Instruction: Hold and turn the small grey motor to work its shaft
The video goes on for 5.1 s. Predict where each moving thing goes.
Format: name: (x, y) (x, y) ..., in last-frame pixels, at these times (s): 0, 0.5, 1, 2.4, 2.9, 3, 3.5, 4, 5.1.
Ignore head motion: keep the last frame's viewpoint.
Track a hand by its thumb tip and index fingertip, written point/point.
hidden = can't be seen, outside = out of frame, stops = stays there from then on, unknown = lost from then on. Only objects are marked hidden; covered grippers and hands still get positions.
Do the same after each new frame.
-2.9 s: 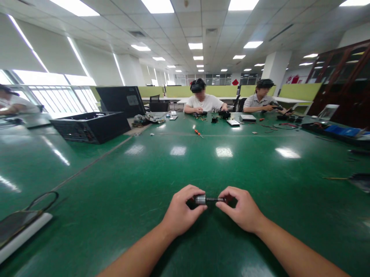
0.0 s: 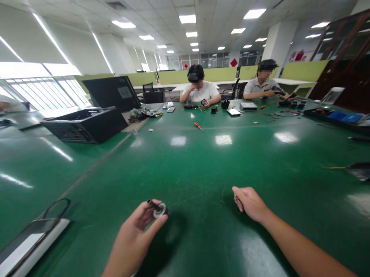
small grey motor: hidden hidden hidden hidden hidden hidden (197, 199) (214, 187) (216, 189)
right hand: (233, 186)/(241, 208) (231, 187)/(241, 207) (225, 200)/(227, 206) unknown

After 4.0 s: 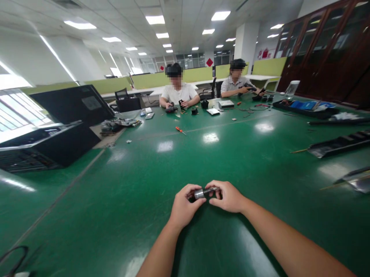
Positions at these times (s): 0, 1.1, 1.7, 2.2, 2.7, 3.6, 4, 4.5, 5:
right hand: (211, 203)/(205, 192) (209, 198)/(207, 196) (210, 197)/(209, 196) (210, 197)/(209, 196) (211, 197)/(210, 196) (209, 196)/(210, 195) stops

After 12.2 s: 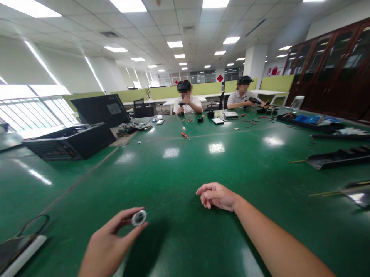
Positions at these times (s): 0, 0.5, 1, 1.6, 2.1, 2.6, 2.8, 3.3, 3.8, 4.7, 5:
small grey motor: (139, 219) (192, 193) (192, 192) (194, 193) (193, 192) stops
left hand: (147, 223)/(142, 212) (195, 196)/(195, 187) (195, 197)/(195, 189) (196, 198)/(196, 190) (196, 197)/(196, 189) (196, 197)/(196, 189) stops
right hand: (204, 196)/(197, 194) (203, 195)/(200, 181) (203, 197)/(198, 188) (201, 195)/(198, 193) (201, 195)/(199, 193) (201, 195)/(199, 193) (202, 194)/(199, 192) stops

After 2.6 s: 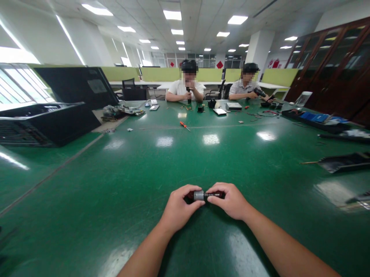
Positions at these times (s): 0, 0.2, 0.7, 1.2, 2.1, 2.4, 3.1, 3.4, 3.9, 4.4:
small grey motor: (199, 195) (198, 195) (198, 194) (198, 194) (197, 192) (197, 193) (196, 192) (196, 192) (194, 191) (193, 189)
left hand: (202, 201)/(202, 191) (202, 201)/(202, 191) (201, 200)/(201, 190) (201, 199)/(201, 189) (202, 199)/(200, 188) (201, 199)/(199, 188) (201, 198)/(199, 188) (201, 198)/(199, 188) (200, 197)/(197, 186) (199, 195)/(196, 185)
right hand: (209, 199)/(206, 196) (209, 198)/(206, 195) (209, 198)/(206, 194) (210, 197)/(207, 194) (209, 195)/(208, 193) (209, 195)/(208, 193) (209, 193)/(209, 192) (210, 193)/(210, 191) (210, 191)/(210, 190) (211, 189)/(212, 189)

